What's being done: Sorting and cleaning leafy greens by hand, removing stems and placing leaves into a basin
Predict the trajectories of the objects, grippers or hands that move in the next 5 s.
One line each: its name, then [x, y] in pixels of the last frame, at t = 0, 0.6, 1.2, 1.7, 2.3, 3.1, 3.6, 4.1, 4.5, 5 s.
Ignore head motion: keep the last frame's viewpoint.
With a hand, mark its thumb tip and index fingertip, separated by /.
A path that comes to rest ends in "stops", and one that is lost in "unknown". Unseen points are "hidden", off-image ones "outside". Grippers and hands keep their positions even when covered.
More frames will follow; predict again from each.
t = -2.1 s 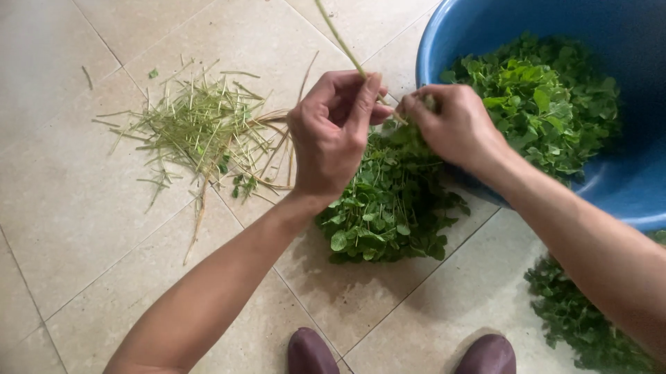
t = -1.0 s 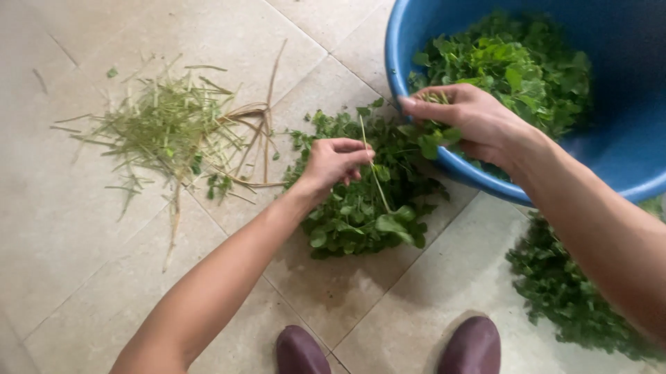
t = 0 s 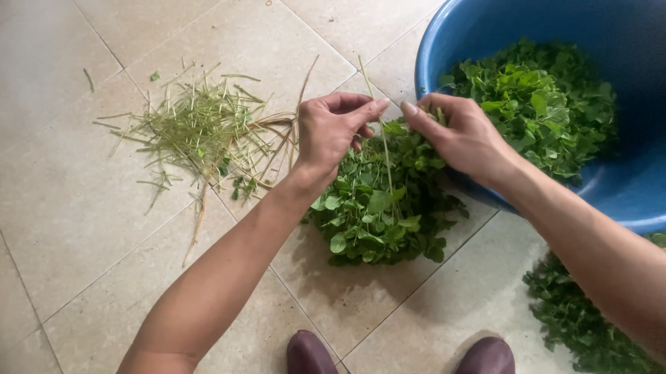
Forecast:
leafy green sprig: [385, 145] [373, 122] [346, 92] [354, 91] [361, 93] hidden hidden hidden hidden hidden
leafy green sprig: hidden hidden hidden hidden hidden hidden [375, 155] [382, 179] [361, 164] [387, 158]
handful of green leaves: [425, 140] [429, 140] [416, 165] [415, 150] [421, 138] [470, 133] [453, 139] [435, 147] [446, 151] [416, 146]
left hand: [384, 101]/[374, 101] [364, 79]/[354, 83] [321, 56]/[315, 61] [339, 66]/[333, 71] [339, 79]/[336, 83] [403, 186]/[401, 184] [384, 143]/[377, 137] [396, 150]/[397, 146] [367, 128]/[365, 133] [375, 114]/[371, 113]
right hand: [401, 112]/[403, 126] [413, 114]/[414, 126] [407, 149]/[404, 153] [393, 124]/[390, 96] [404, 111]/[396, 119] [454, 98]/[446, 108] [429, 98]/[431, 106] [396, 115]/[395, 127] [429, 125]/[419, 138] [386, 152]/[384, 149]

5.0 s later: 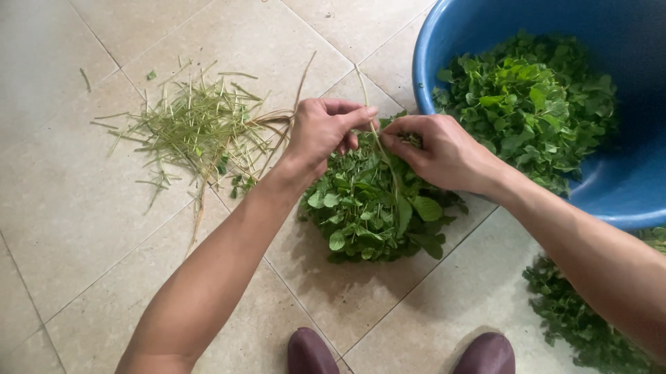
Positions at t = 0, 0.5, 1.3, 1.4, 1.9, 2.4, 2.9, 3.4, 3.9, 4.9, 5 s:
leafy green sprig: [385, 156] [376, 134] [351, 98] [351, 97] [344, 81] [347, 76] [349, 72] [343, 70] [329, 67] hidden hidden
handful of green leaves: [414, 143] [418, 129] [418, 154] [416, 154] [431, 133] [422, 144] [412, 166] [414, 159] [429, 131] [457, 124] [453, 127]
left hand: [372, 111]/[369, 110] [376, 102]/[362, 102] [333, 70]/[328, 72] [332, 69]/[327, 71] [314, 58]/[314, 56] [315, 56]/[314, 54] [315, 54]/[311, 50] [307, 51]/[305, 46] [324, 61]/[324, 54] [257, 143]/[256, 135] [334, 156]/[338, 155]
right hand: [384, 149]/[382, 147] [388, 128]/[388, 141] [386, 141]/[383, 140] [389, 137]/[386, 134] [418, 95]/[417, 110] [397, 117]/[384, 106] [390, 131]/[376, 127] [400, 122]/[378, 120] [418, 93]/[407, 93] [451, 88]/[437, 90] [445, 92]/[435, 94]

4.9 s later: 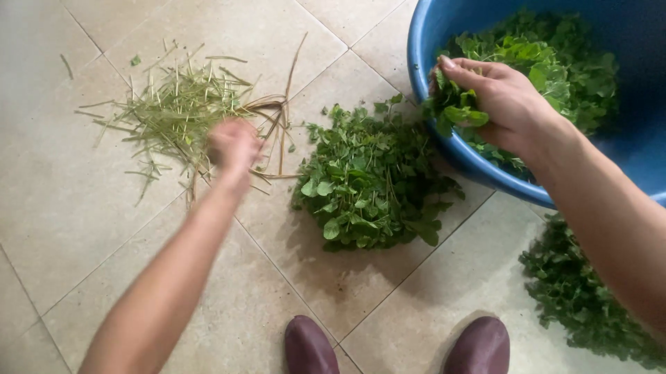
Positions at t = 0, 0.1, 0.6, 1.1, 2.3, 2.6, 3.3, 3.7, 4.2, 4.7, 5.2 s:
leafy green sprig: hidden hidden [391, 177] [385, 151] [363, 112] hidden hidden hidden hidden hidden hidden
leafy green sprig: hidden hidden hidden hidden hidden hidden hidden [389, 165] [376, 156] [371, 138] [367, 118]
handful of green leaves: [454, 106] [450, 109] [446, 133] [428, 133] [406, 131] [408, 140] [447, 125] [456, 127] [439, 135] [417, 143] [429, 133]
left hand: [247, 130]/[246, 122] [327, 142]/[331, 142] [387, 172]/[382, 170] [374, 144]/[372, 137] [365, 95]/[351, 98] [359, 101]/[353, 98] [387, 174]/[387, 170] [391, 164]/[387, 158] [379, 154]/[375, 150] [370, 107]/[366, 112] [373, 95]/[364, 97]
right hand: [446, 67]/[433, 70] [440, 71]/[430, 74] [421, 95]/[427, 111] [383, 92]/[389, 102] [368, 127]/[368, 128] [387, 128]/[387, 130] [429, 91]/[423, 100] [429, 94]/[428, 103] [407, 110]/[406, 116] [372, 137]/[369, 131] [389, 92]/[394, 114]

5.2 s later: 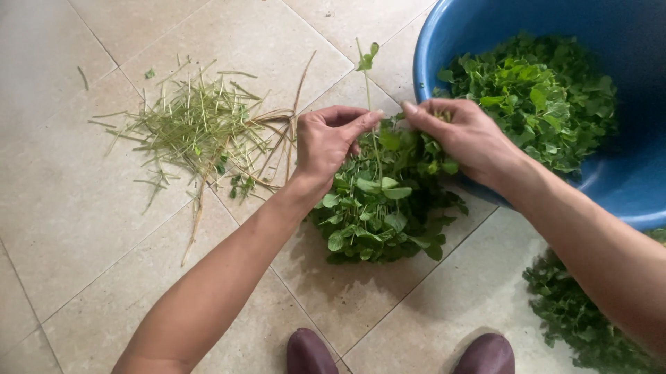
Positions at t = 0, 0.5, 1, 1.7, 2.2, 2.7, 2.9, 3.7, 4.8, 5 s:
leafy green sprig: [374, 133] [376, 127] [358, 109] hidden hidden hidden hidden hidden hidden hidden
leafy green sprig: hidden hidden hidden hidden [398, 180] [397, 152] [402, 163] [399, 170] [393, 176] [410, 188]
handful of green leaves: [434, 149] [415, 149] [410, 164] [443, 136] [468, 147] [436, 139] [436, 144] [428, 153] hidden hidden
left hand: [380, 111]/[371, 113] [380, 108]/[371, 110] [350, 86]/[342, 93] [368, 174]/[370, 185] [397, 175]/[395, 169] [396, 161]/[397, 155] [404, 157]/[395, 170] [394, 119]/[396, 118] [391, 111]/[383, 118] [391, 113]/[385, 122]
right hand: [396, 109]/[400, 130] [378, 138]/[378, 137] [375, 143]/[374, 143] [446, 106]/[437, 110] [458, 109]/[456, 115] [415, 105]/[415, 97] [413, 111]/[407, 106] [410, 124]/[403, 127] [436, 108]/[426, 106] [388, 134]/[385, 136]

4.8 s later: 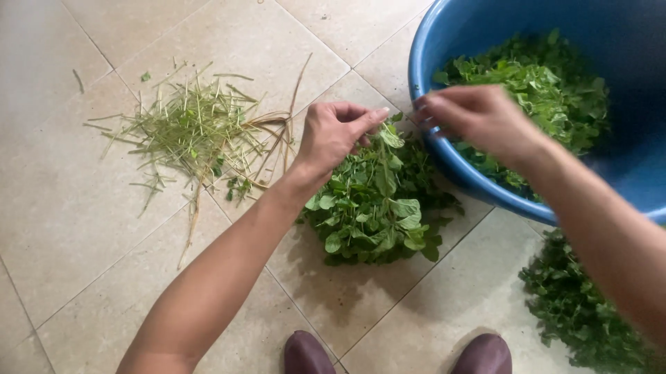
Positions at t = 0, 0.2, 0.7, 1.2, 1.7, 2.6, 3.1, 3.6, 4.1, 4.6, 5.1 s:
leafy green sprig: [389, 177] [406, 188] [398, 183] [404, 176] [380, 159] [370, 152] [373, 127] [366, 116] [373, 119] [351, 103] [340, 86]
left hand: [386, 112]/[379, 119] [387, 114]/[381, 123] [374, 100]/[370, 115] [364, 88]/[360, 104] [389, 100]/[374, 103] [362, 87]/[347, 95] [382, 110]/[378, 107] [380, 101]/[365, 102] [376, 93]/[366, 101] [340, 72]/[333, 86] [338, 74]/[339, 76]
right hand: [432, 109]/[421, 107] [384, 134]/[381, 137] [410, 125]/[402, 128] [389, 140]/[388, 147] [398, 119]/[387, 133] [391, 161]/[376, 168] [385, 142]/[383, 145] [392, 133]/[389, 140] [385, 131]/[384, 133] [374, 149]/[368, 138] [416, 106]/[403, 112]

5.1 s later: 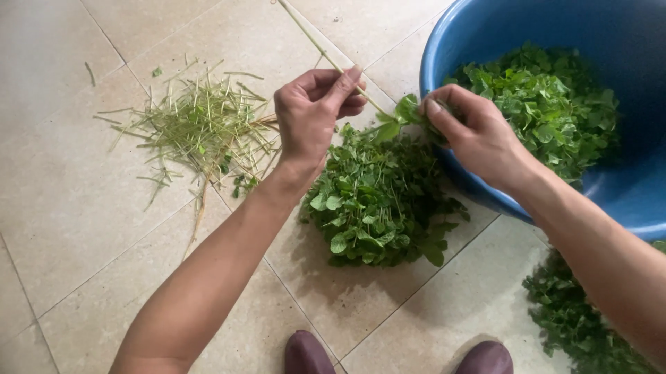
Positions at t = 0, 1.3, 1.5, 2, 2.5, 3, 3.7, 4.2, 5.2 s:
leafy green sprig: hidden hidden [401, 189] [402, 176] [365, 151] [389, 141] hidden hidden hidden
leafy green sprig: hidden hidden hidden hidden hidden hidden hidden [354, 185] [377, 166]
handful of green leaves: [435, 119] [457, 120] [475, 142] hidden hidden hidden hidden hidden hidden
left hand: [355, 75]/[355, 77] [393, 191]/[385, 186] [395, 192]/[399, 197] [411, 167]/[407, 160] [369, 142]/[364, 140] [398, 131]/[392, 131] [355, 201]/[352, 203] [343, 183]/[343, 182] [363, 173]/[373, 170]
right hand: [431, 109]/[417, 114] [472, 90]/[464, 96] [470, 105]/[459, 110] [402, 135]/[394, 138] [439, 127]/[431, 147] [394, 150]/[392, 153] [421, 134]/[416, 145] [412, 151]/[416, 158] [435, 111]/[430, 118]

